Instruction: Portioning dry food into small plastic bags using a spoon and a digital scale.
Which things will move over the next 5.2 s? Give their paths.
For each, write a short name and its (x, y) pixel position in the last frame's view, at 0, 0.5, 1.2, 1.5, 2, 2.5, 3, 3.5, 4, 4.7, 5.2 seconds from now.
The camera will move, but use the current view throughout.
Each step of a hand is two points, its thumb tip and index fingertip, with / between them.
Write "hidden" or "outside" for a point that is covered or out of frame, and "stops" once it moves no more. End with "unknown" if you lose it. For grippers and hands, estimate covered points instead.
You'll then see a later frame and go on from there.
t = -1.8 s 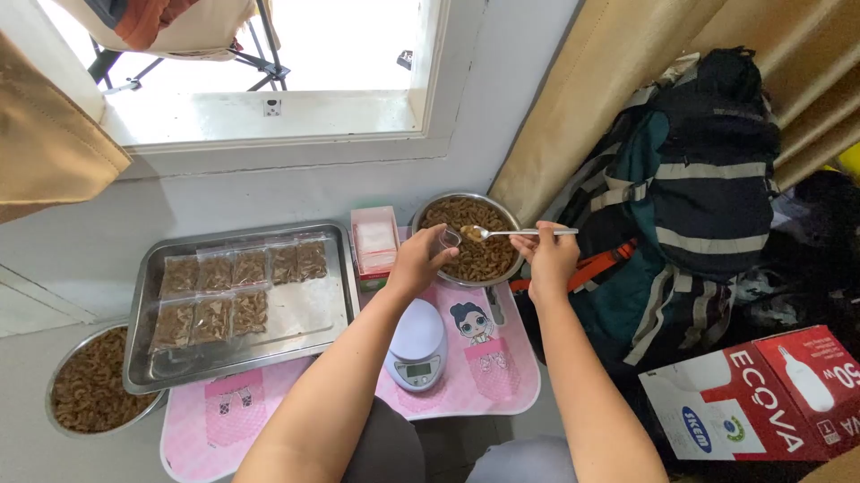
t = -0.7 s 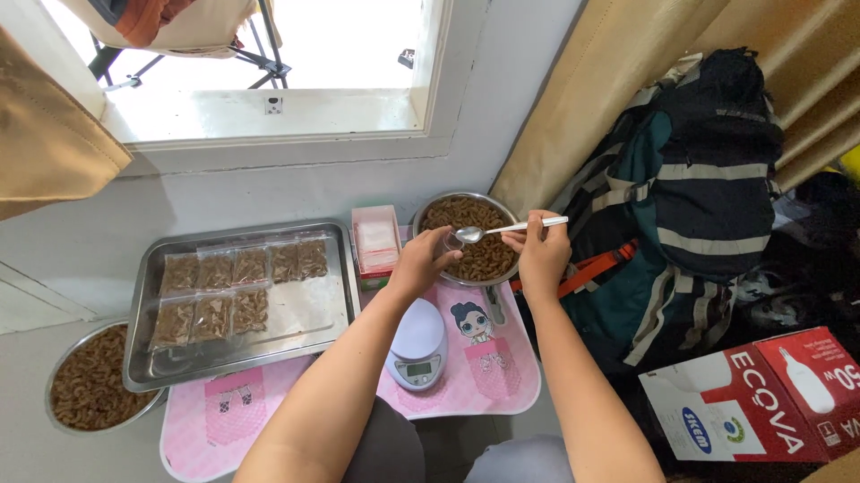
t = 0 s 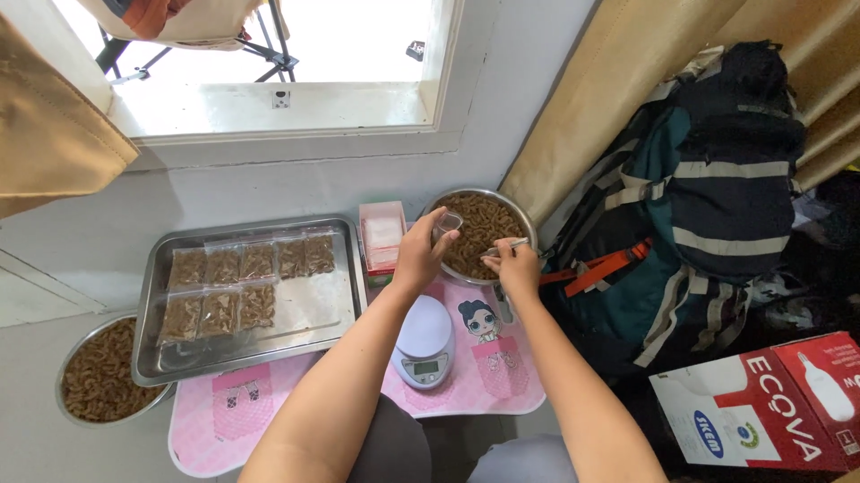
metal spoon: (500, 248) (503, 245) (516, 225) (514, 224) (515, 223) (523, 217) (497, 250) (504, 246) (514, 223) (520, 215) (500, 250)
right hand: (501, 241)/(493, 243) (527, 238)/(519, 238) (544, 220)/(536, 219) (544, 217)/(535, 216) (543, 216)/(533, 214) (546, 212)/(537, 212) (503, 243)/(496, 243) (530, 237)/(523, 237) (541, 216)/(534, 215) (548, 210)/(538, 211) (507, 242)/(500, 241)

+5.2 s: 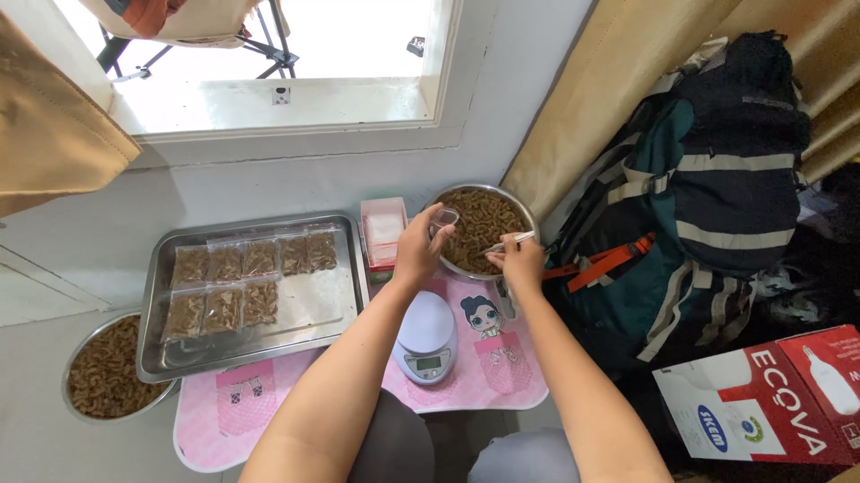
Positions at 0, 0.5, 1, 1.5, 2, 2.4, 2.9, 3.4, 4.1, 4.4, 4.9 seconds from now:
metal spoon: (503, 246) (506, 243) (523, 219) (517, 219) (519, 216) (517, 212) (504, 238) (499, 248) (524, 219) (517, 215) (515, 213)
left hand: (453, 225)/(440, 204) (453, 225)/(440, 204) (463, 234)/(449, 212) (464, 239)/(452, 214) (464, 239)/(451, 215) (465, 239)/(452, 213) (448, 221)/(438, 206) (446, 219)/(435, 202) (458, 230)/(445, 209) stops
right hand: (509, 237)/(502, 236) (529, 233)/(522, 234) (551, 213)/(544, 212) (544, 211)/(536, 210) (546, 210)/(538, 208) (543, 204)/(534, 202) (512, 227)/(508, 229) (516, 236)/(510, 236) (551, 214)/(545, 213) (545, 207)/(536, 207) (544, 205)/(535, 204)

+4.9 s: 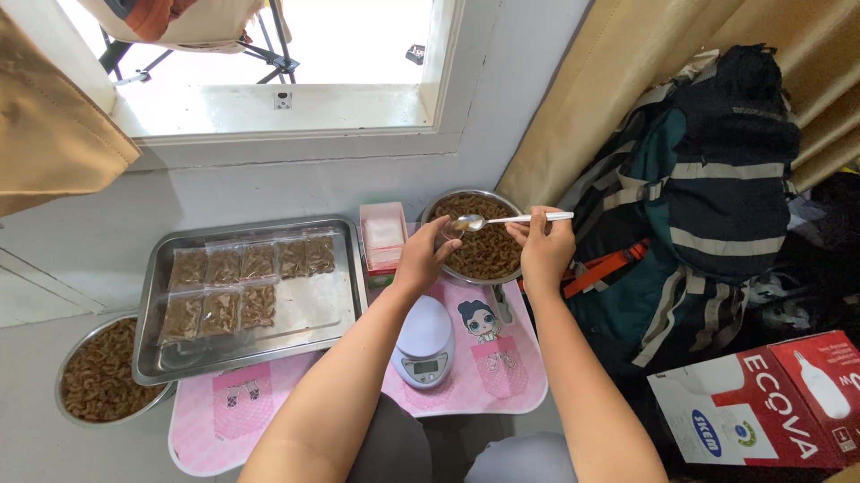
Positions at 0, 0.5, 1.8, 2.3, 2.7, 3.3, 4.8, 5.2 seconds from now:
metal spoon: (513, 219) (526, 217) (466, 296) (478, 300) (512, 304) (512, 307) (478, 259) (479, 259)
small clear plastic bag: (447, 235) (445, 233) (417, 315) (419, 316) (414, 322) (414, 322) (427, 271) (423, 269)
left hand: (460, 240)/(447, 217) (453, 231)/(444, 215) (433, 323)/(427, 299) (437, 320)/(432, 296) (386, 279)/(381, 256) (397, 288)/(393, 262) (442, 289)/(433, 262) (442, 287)/(432, 259)
right hand: (542, 211)/(533, 210) (551, 212)/(543, 211) (479, 278)/(472, 279) (489, 282)/(485, 285) (525, 290)/(518, 290) (521, 294)/(514, 295) (500, 246)/(490, 248) (504, 250)/(496, 248)

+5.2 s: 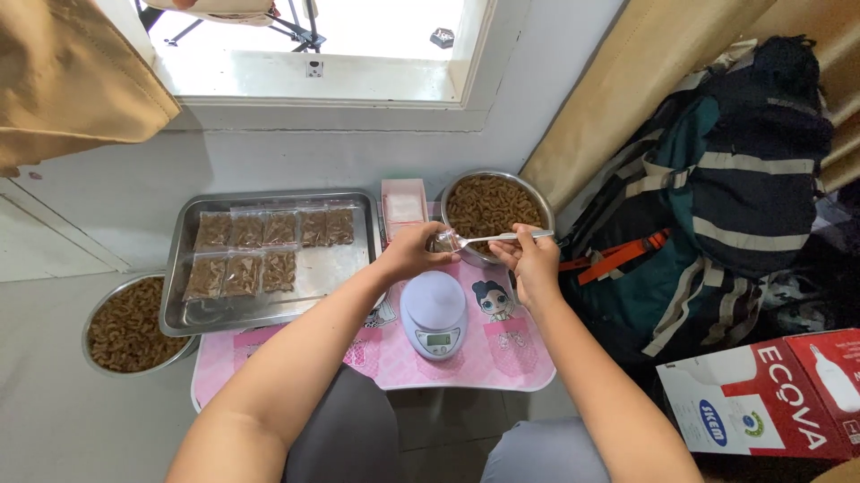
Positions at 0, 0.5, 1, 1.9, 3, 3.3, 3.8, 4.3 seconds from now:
metal spoon: (497, 237) (493, 236) (508, 234) (556, 235) (553, 260) (537, 266) (500, 270) (501, 237)
small clear plastic bag: (442, 243) (444, 245) (443, 241) (438, 296) (436, 297) (436, 297) (449, 280) (445, 251)
left hand: (459, 262)/(451, 235) (458, 266)/(452, 237) (458, 262)/(450, 232) (449, 311)/(453, 273) (423, 254)/(422, 236) (441, 291)/(446, 269) (455, 297)/(451, 274) (454, 262)/(449, 245)
right hand: (523, 229)/(514, 228) (514, 224)/(506, 224) (534, 226)/(527, 225) (579, 232)/(569, 228) (579, 250)/(569, 249) (556, 254)/(547, 254) (521, 254)/(512, 254) (523, 227)/(512, 230)

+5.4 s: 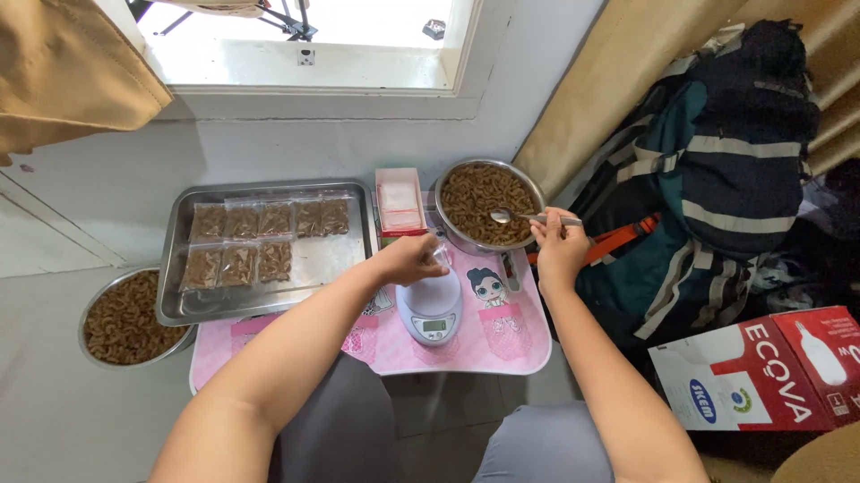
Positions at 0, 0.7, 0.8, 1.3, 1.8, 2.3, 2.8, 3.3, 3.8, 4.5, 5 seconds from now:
metal spoon: (535, 219) (545, 225) (548, 228) (551, 234) (541, 233) (527, 221) (520, 224) (500, 254) (484, 264) (533, 251) (548, 229)
small clear plastic bag: (435, 260) (425, 280) (425, 280) (425, 280) (425, 280) (427, 280) (430, 279) (430, 276) (431, 279) (423, 280) (423, 281)
left hand: (445, 276)/(436, 256) (437, 277)/(437, 243) (432, 258)/(432, 227) (406, 240)/(405, 217) (426, 258)/(429, 241) (447, 272)/(449, 258) (437, 302)/(428, 258) (430, 300)/(426, 264) (429, 297)/(427, 268) (430, 269)/(421, 249) (429, 263)/(423, 248)
right hand: (555, 213)/(546, 212) (568, 219)/(558, 218) (571, 221)/(562, 219) (576, 227)/(567, 225) (565, 224)/(555, 224) (545, 212)/(536, 213) (542, 208)/(531, 214) (519, 240)/(512, 243) (503, 252)/(498, 254) (559, 244)/(552, 244) (572, 226)/(562, 224)

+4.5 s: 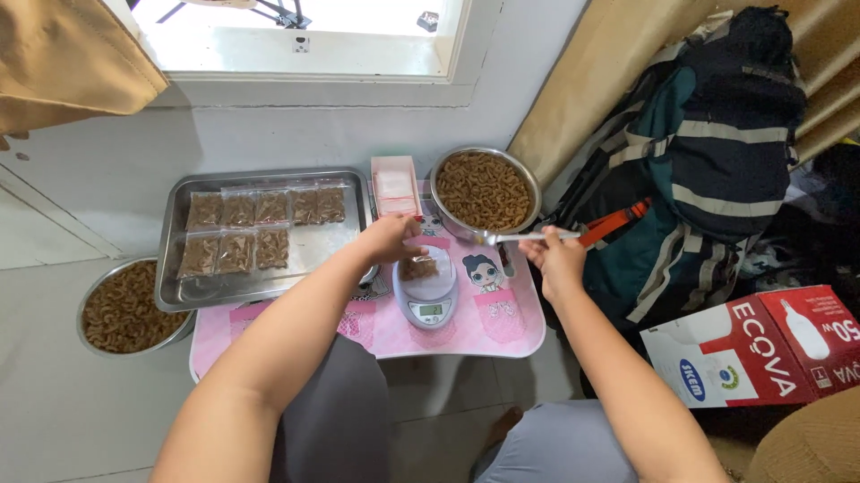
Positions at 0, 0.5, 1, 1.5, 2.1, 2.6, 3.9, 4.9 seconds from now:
metal spoon: (527, 236) (541, 213) (542, 217) (523, 229) (520, 232) (516, 236) (508, 231) (514, 212)
left hand: (425, 254)/(417, 235) (424, 249)/(419, 235) (425, 252)/(420, 238) (436, 275)/(432, 249) (434, 267)/(429, 247) (428, 248)/(425, 218) (429, 248)/(427, 224) (437, 247)/(438, 234)
right hand: (552, 229)/(545, 229) (564, 210)/(554, 207) (570, 213)/(561, 210) (547, 216)/(537, 218) (543, 218)/(534, 220) (536, 221)/(527, 224) (530, 217)/(521, 219) (511, 205)/(507, 206)

